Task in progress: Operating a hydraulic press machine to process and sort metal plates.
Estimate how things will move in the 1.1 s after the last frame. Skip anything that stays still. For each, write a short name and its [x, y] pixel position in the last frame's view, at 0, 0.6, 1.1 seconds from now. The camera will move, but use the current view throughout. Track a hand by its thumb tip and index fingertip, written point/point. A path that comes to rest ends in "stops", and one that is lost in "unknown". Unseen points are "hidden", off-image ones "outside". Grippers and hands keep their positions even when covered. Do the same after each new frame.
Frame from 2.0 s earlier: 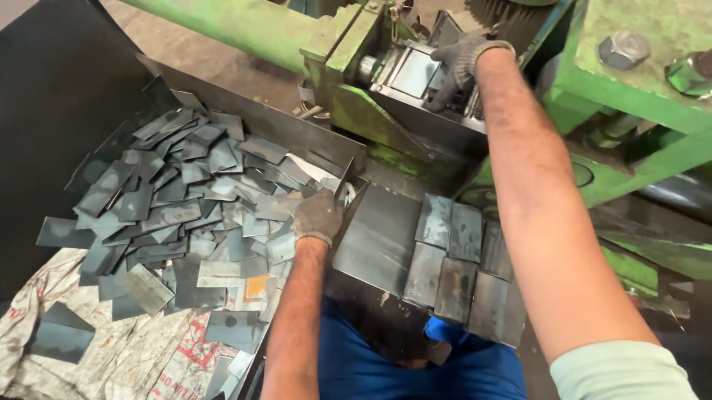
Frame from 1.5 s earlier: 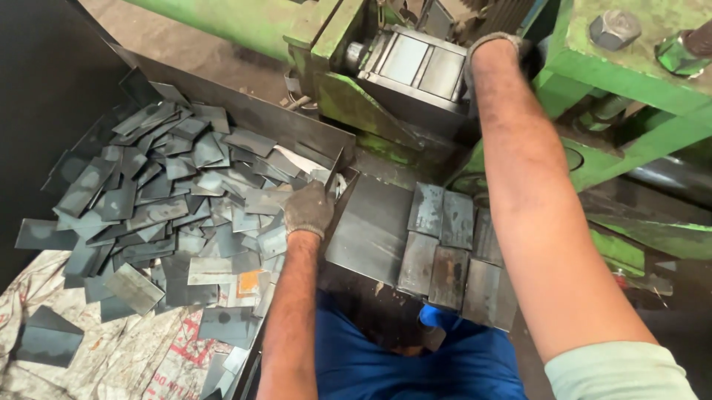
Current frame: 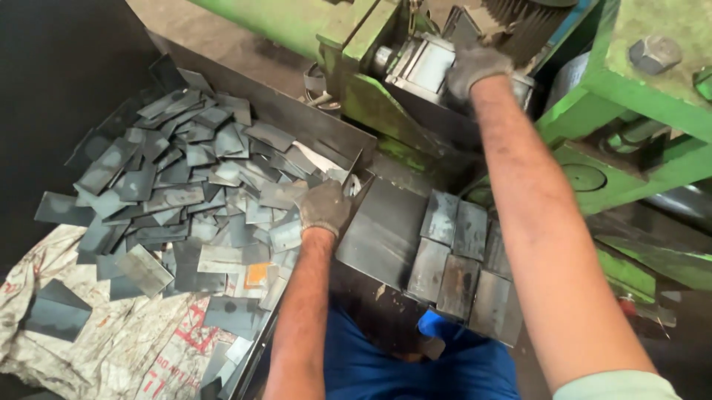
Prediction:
left hand: [344, 195]/[337, 193] [346, 191]/[335, 191] [356, 187]/[338, 182]
right hand: [443, 71]/[458, 47] [381, 183]/[386, 149] [612, 304]/[639, 302]

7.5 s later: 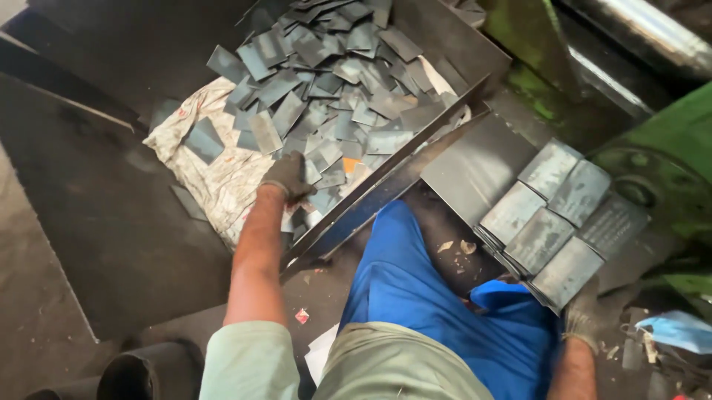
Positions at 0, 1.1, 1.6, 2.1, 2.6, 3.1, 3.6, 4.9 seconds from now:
grey rectangular metal plate: hidden hidden outside outside outside outside outside [620, 251]
small bunch of metal plates: hidden hidden [318, 155] [311, 117] [465, 230] [522, 319] [463, 247] [382, 189]
left hand: [315, 192]/[299, 158] [332, 185]/[318, 177] [327, 173]/[321, 163] [316, 140]/[315, 125] [444, 218]/[481, 214] [515, 335]/[539, 320] [468, 253]/[473, 228] [379, 204]/[380, 168]
right hand: [589, 273]/[643, 283] [593, 277]/[640, 286] [588, 279]/[635, 292] [593, 286]/[646, 299] [502, 321]/[562, 276] [486, 350]/[537, 302] outside [632, 277]/[635, 262]

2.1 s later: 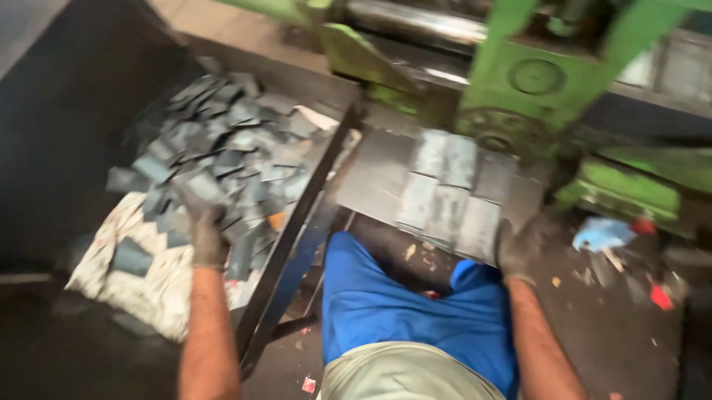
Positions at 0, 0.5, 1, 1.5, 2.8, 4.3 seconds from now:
grey rectangular metal plate: outside outside outside outside [499, 188] [490, 173]
small bunch of metal plates: [202, 191] [371, 229] [446, 280] [375, 244] [295, 225] [294, 227]
left hand: [217, 209]/[211, 196] [348, 227]/[377, 209] [450, 296]/[467, 274] [382, 247]/[376, 224] [300, 240]/[285, 208] [299, 241]/[284, 213]
right hand: [505, 224]/[544, 215] [433, 290]/[456, 230] [428, 322]/[441, 261] [560, 206]/[595, 163] [512, 204]/[511, 192] [684, 72]/[692, 84]

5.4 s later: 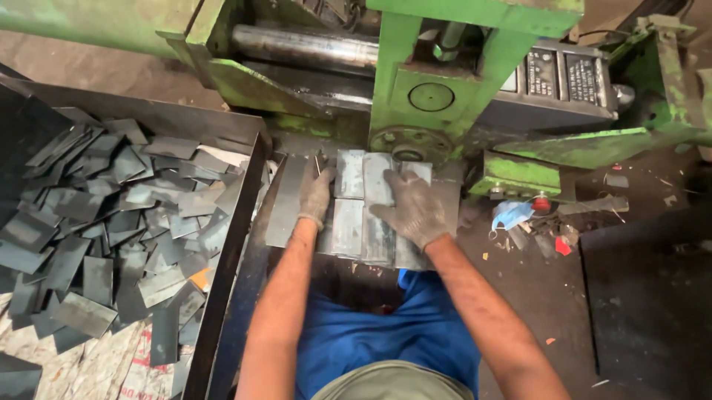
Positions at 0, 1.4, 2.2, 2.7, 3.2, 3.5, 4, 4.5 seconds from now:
bluish rectangular metal plate: [510, 81] hidden [347, 169] [345, 165] [362, 164] stops
grey rectangular metal plate: [378, 178] [388, 166] stops
small bunch of metal plates: [319, 166] [317, 163] [313, 160] [313, 160] [294, 172] [371, 260] [571, 176] [612, 61]
left hand: [332, 169]/[324, 153] [329, 168]/[324, 154] [323, 167]/[325, 155] [322, 168]/[323, 154] [313, 173]/[309, 163] [364, 254]/[373, 233] [429, 303]/[440, 270] [389, 301]/[396, 273]
right hand: [374, 208]/[390, 169] [530, 34]/[539, 39] [354, 177]/[358, 148] [349, 192]/[342, 137] [345, 209]/[332, 140] [369, 286]/[358, 214] [547, 217]/[591, 140] [607, 101]/[608, 29]

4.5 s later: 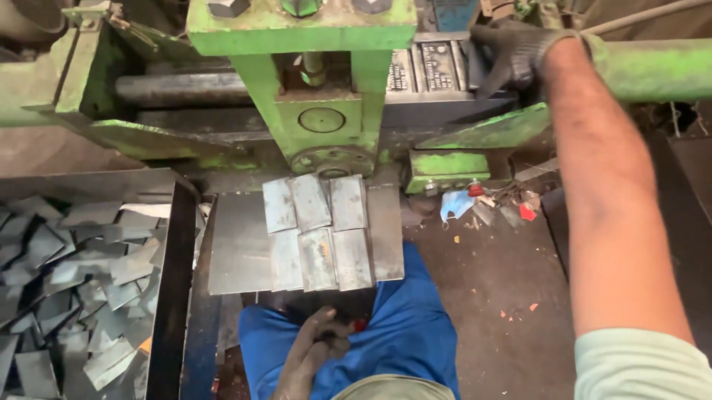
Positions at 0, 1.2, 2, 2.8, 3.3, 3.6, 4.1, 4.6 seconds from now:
small bunch of metal plates: [478, 61] hidden [435, 62] [435, 62] [435, 62] [435, 62] [435, 62] hidden
left hand: [324, 346]/[330, 312] [308, 357]/[315, 322] [301, 348]/[310, 321] [178, 322]/[159, 304] [176, 320]/[155, 314] [173, 327]/[155, 323] [174, 322]/[152, 314] outside
right hand: [485, 99]/[471, 29] [403, 40]/[416, 21] [479, 70]/[477, 50] [458, 181]/[474, 163] [431, 193]/[436, 183] [439, 197]/[454, 177] [419, 203]/[438, 187] [387, 218]/[402, 216]

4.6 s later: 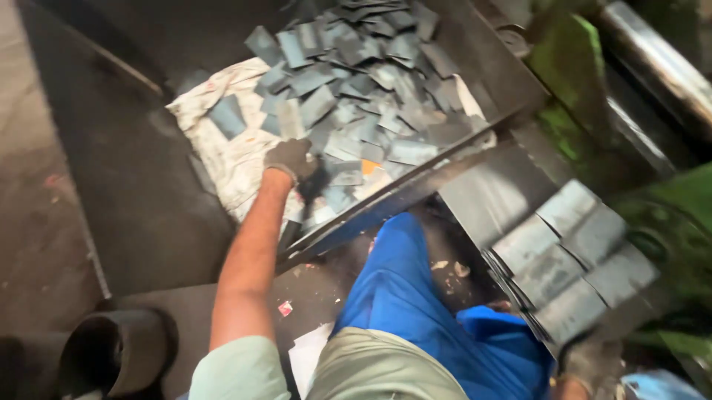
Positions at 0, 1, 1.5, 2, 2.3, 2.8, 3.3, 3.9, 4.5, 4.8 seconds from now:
small bunch of dark metal plates: [313, 183] [343, 179] [354, 176] [513, 301] [524, 357] [636, 361] [623, 352] [623, 345] [635, 346] [634, 343]
grey rectangular metal plate: outside outside outside outside outside outside outside outside [530, 239] [545, 249]
left hand: [317, 163]/[306, 150] [345, 189]/[355, 157] [364, 152]/[366, 146] [512, 278]/[525, 297] [535, 376]/[558, 375] [647, 217]/[661, 187] outside [693, 26]/[702, 1] [520, 228]/[524, 212] [547, 250]/[549, 219]
right hand: [600, 322]/[609, 338] [605, 328]/[610, 330] [614, 332]/[623, 340] [500, 355]/[561, 292] [499, 384]/[569, 330] [644, 357]/[694, 357] [614, 350]/[632, 342] [608, 341]/[640, 336] [605, 339]/[681, 344] [604, 335]/[676, 340]

